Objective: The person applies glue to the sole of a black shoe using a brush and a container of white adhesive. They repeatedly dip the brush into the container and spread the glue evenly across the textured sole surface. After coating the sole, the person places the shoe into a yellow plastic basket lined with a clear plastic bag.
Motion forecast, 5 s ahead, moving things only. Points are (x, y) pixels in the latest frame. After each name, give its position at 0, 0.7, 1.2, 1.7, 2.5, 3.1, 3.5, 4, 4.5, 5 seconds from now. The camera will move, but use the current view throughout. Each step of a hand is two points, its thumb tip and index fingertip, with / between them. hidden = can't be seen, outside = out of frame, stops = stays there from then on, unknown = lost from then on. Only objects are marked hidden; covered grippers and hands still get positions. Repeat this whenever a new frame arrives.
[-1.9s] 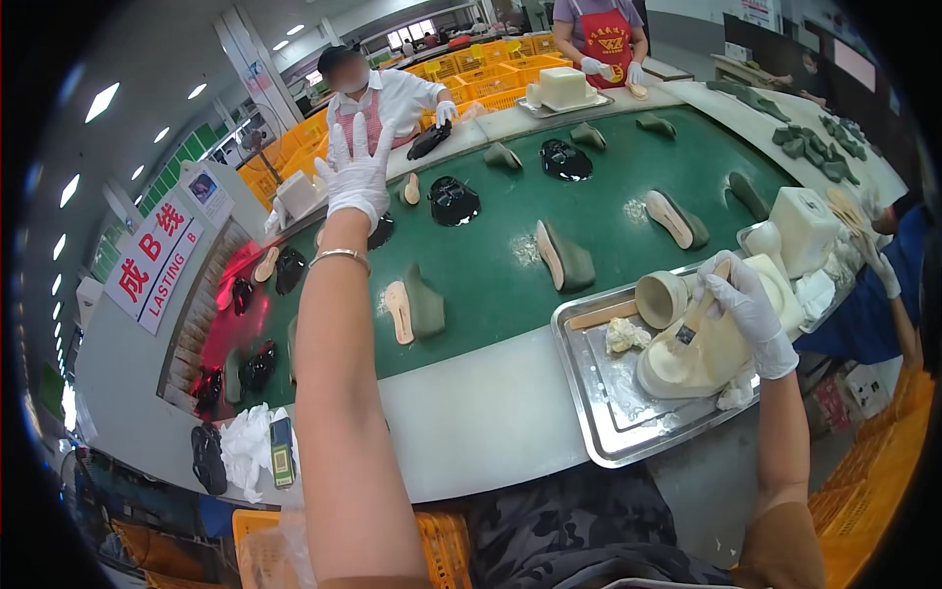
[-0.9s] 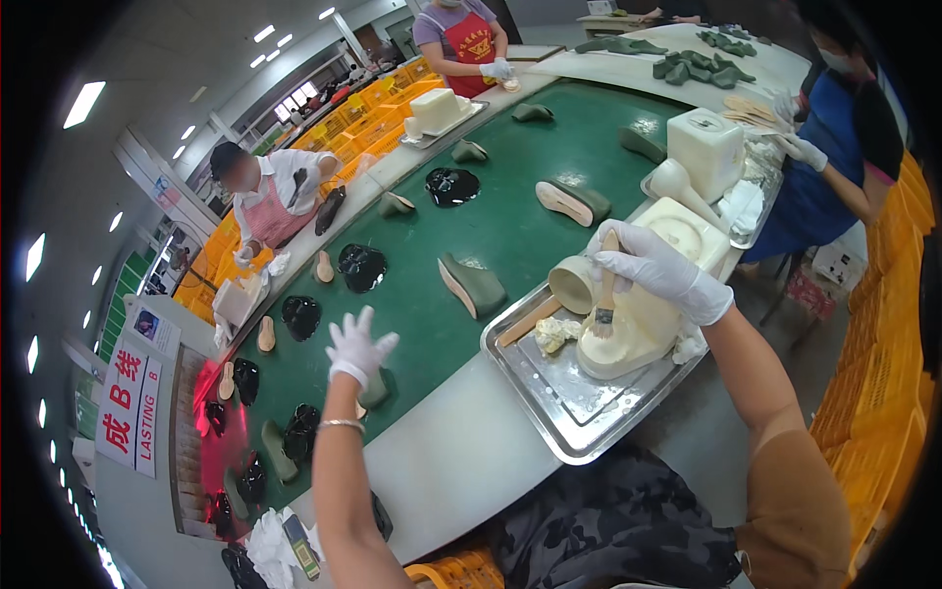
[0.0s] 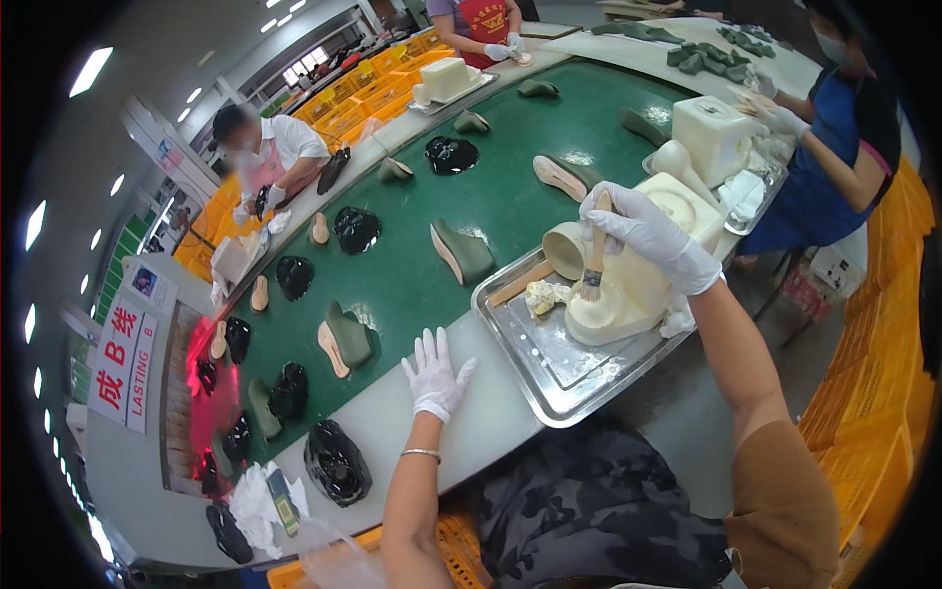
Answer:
wooden-handled glue brush: (596, 247) (606, 232) (598, 250) (598, 250) (601, 244) (602, 302) (607, 270) (615, 270) (599, 281) (602, 271)
glossy black shoe upper: (337, 462) (337, 462) (335, 460) (328, 471) (322, 430) (505, 400) (543, 392) (542, 391) (526, 390) (513, 394)
left hand: (470, 363)/(437, 331) (499, 476)/(445, 431) (343, 469)/(327, 455) (310, 488)/(303, 465) (316, 440)/(313, 430) (478, 402)/(503, 382) (520, 392)/(551, 376) (523, 390)/(545, 377) (503, 398)/(518, 374) (497, 412)/(497, 377)
right hand: (592, 214)/(589, 217) (604, 194)/(593, 195) (598, 208)/(597, 213) (596, 215)/(593, 218) (609, 208)/(601, 205) (602, 304)/(598, 297) (610, 273)/(600, 257) (603, 268)/(600, 267) (599, 268)/(595, 263) (615, 252)/(603, 244)

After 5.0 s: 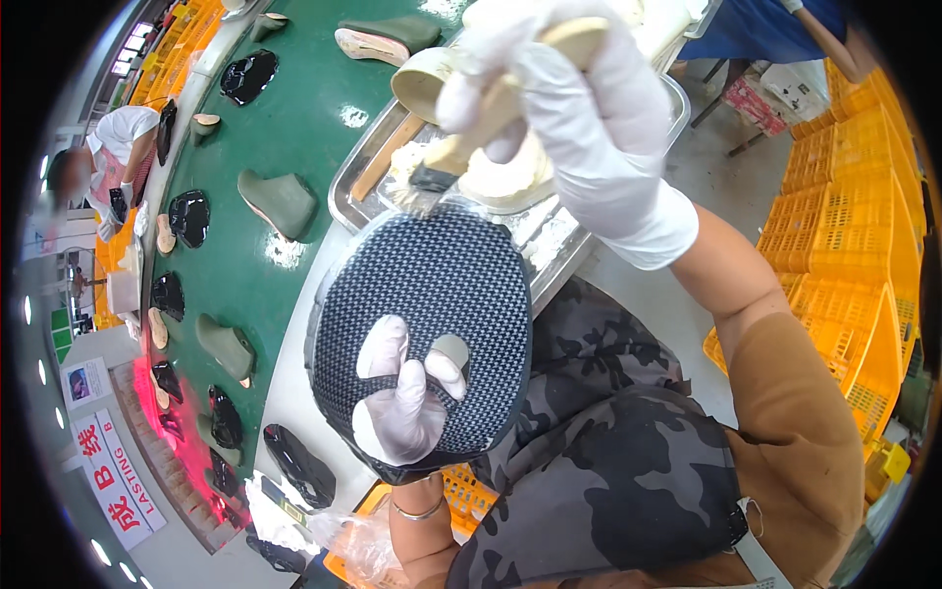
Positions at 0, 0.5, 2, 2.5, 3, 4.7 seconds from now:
wooden-handled glue brush: (493, 118) (522, 140) (492, 249) (501, 305) (518, 303) (581, 38)
glossy black shoe upper: (419, 342) (392, 327) (369, 334) (345, 370) (332, 384) (224, 338)
left hand: (409, 371)/(390, 318) (403, 372)/(362, 324) (360, 337)/(344, 296) (339, 366)/(298, 379) (348, 369)/(316, 380) (218, 359)/(206, 340)
right hand: (513, 68)/(478, 60) (594, 56)/(569, 39) (469, 216)/(471, 167) (498, 265)/(486, 209) (508, 325)/(533, 252) outside

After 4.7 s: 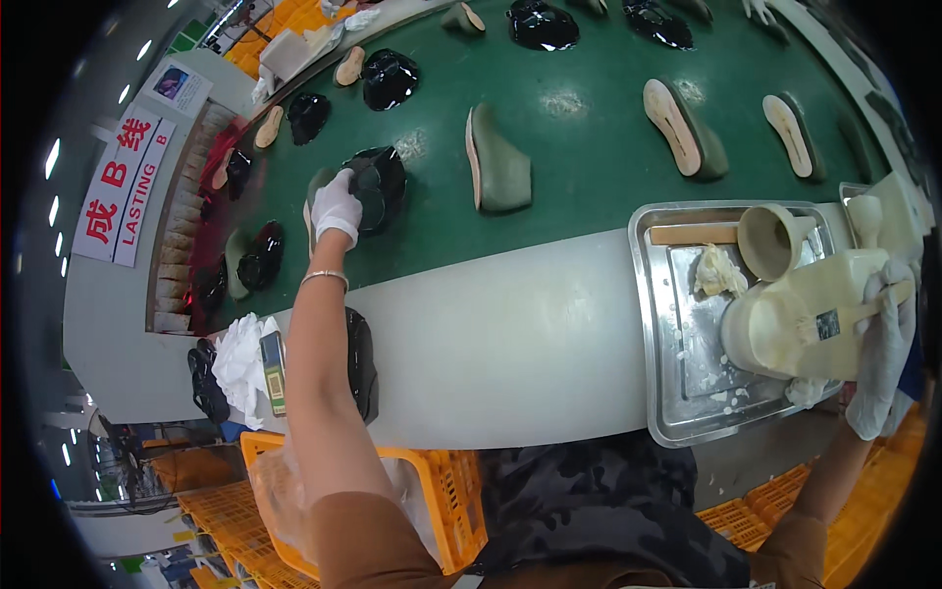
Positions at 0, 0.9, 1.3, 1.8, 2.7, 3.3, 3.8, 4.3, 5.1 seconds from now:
wooden-handled glue brush: (854, 312) (848, 280) (853, 284) (786, 345) (856, 406) (859, 392) (840, 379) (842, 375) (797, 426)
glossy black shoe upper: (374, 188) (363, 225) stops
glossy black shoe upper: (361, 365) (340, 374) (298, 389) (485, 359) (666, 435) (676, 437) (663, 415) (656, 425) (652, 413)
left hand: (344, 197)/(348, 170) (341, 385)/(330, 366) (280, 403)/(273, 378) (461, 374)/(454, 324) (651, 411)/(667, 385) (653, 422)/(667, 398) (629, 409)/(647, 377) (624, 428)/(638, 386) (607, 423)/(617, 374)
right hand: (887, 293)/(884, 267) (879, 257)/(871, 237) (886, 266)/(879, 248) (776, 355)/(785, 344) (840, 408)/(860, 393) (837, 419)/(851, 396) (836, 374)/(843, 360) (861, 364)/(865, 347) (837, 408)/(836, 391)

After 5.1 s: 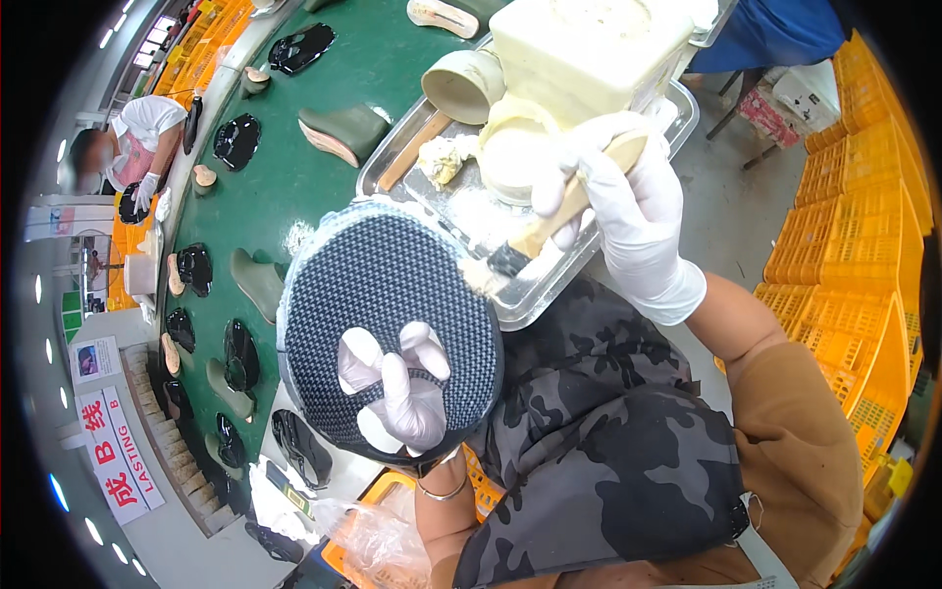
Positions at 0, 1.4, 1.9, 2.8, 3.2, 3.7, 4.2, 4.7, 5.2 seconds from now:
wooden-handled glue brush: (552, 218) (530, 279) (535, 305) (500, 237) (516, 56) (551, 31) (560, 22) (546, 6) (523, 159)
glossy black shoe upper: (391, 336) (373, 355) (362, 380) (372, 350) (341, 287) (248, 273) (257, 303) stops
glossy black shoe upper: (302, 448) (302, 448) (302, 448) (302, 448) (302, 448) (302, 448) (302, 448) (302, 437) (284, 426)
left hand: (395, 364)/(355, 328) (385, 330)/(360, 303) (382, 356)/(362, 314) (390, 339)/(359, 312) (308, 307)/(317, 272) (246, 295)/(237, 277) (242, 348)/(222, 332) (305, 442)/(284, 432) (276, 444)/(259, 416)
right hand: (590, 148)/(577, 134) (511, 267)/(520, 186) (554, 278)/(560, 195) (496, 241)/(511, 194) (531, 1)/outside outside outside outside (525, 176)/(514, 156)

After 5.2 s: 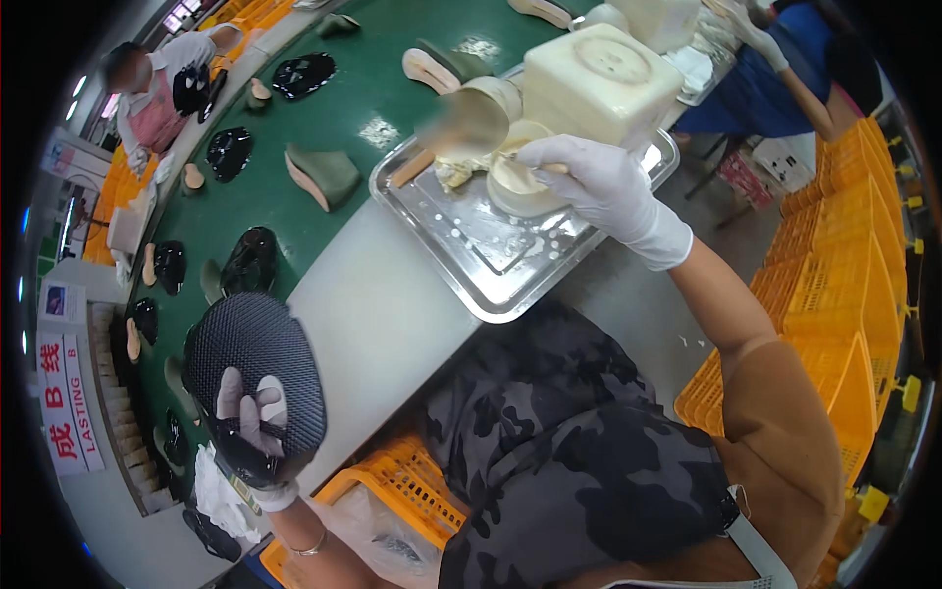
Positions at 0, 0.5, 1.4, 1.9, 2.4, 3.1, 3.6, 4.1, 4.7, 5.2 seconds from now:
wooden-handled glue brush: (542, 162) (570, 146) (589, 164) (562, 149) (584, 139) (573, 151) (564, 186) (563, 211) (580, 228) (582, 245)
glossy black shoe upper: (255, 389) (427, 314) (476, 312) (462, 310) (440, 303) (416, 274) (386, 284) (389, 305) (382, 333) (369, 339)
left hand: (242, 406)/(229, 375) (392, 317)/(408, 282) (450, 301)/(470, 282) (428, 307)/(439, 281) (418, 315)/(407, 289) (419, 323)/(373, 278) (419, 325)/(399, 279) (405, 290)/(386, 260) (385, 297)/(364, 267) (384, 298)/(365, 268)
right hand: (540, 177)/(535, 158) (584, 125)/(575, 122) (576, 180)/(563, 162) (567, 125)/(555, 113) (616, 112)/(596, 104) (610, 119)/(598, 109) (566, 166)/(570, 144) (548, 188)/(550, 154) (592, 180)/(589, 158) (572, 239)/(587, 199)

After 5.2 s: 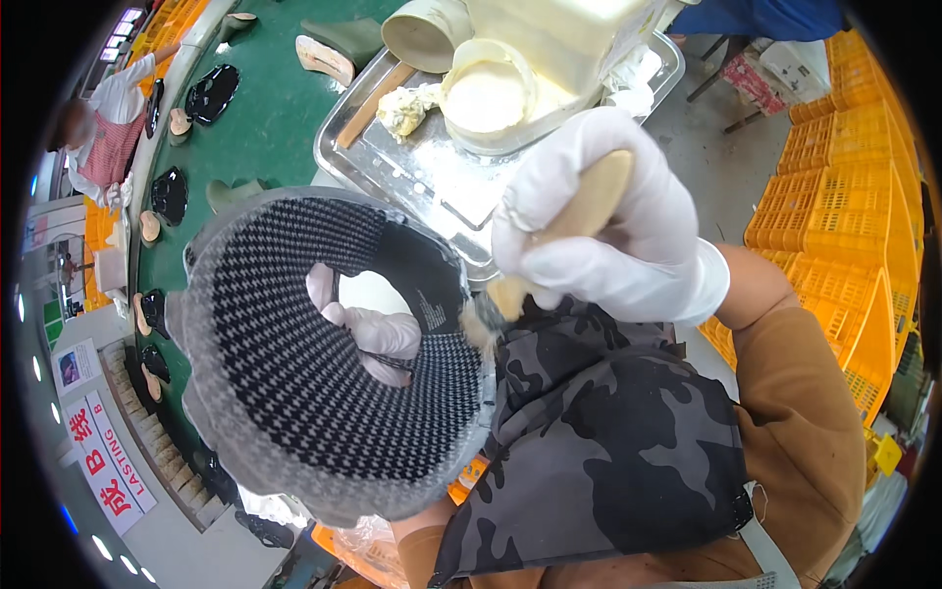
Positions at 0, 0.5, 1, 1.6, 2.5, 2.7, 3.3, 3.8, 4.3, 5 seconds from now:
wooden-handled glue brush: (542, 253) (476, 162) outside outside outside outside outside outside outside outside
glossy black shoe upper: (336, 353) (324, 319) (276, 238) (237, 172) (222, 235) stops
clear plastic bag: (368, 545) (368, 545) (368, 545) (368, 545) (368, 545) (400, 562) (404, 576) (397, 565) (358, 588) outside
left hand: (332, 316)/(306, 283) (342, 317)/(328, 271) (254, 263)/(257, 228) (224, 189)/(213, 172) (423, 525)/(423, 515) (415, 493)/(411, 485) (451, 519)/(449, 523) (435, 502)/(430, 505) (402, 481)/(387, 481) (345, 498)/(320, 487)
right hand: (525, 241)/(541, 174) (454, 167)/(456, 119) outside outside outside outside outside outside outside outside

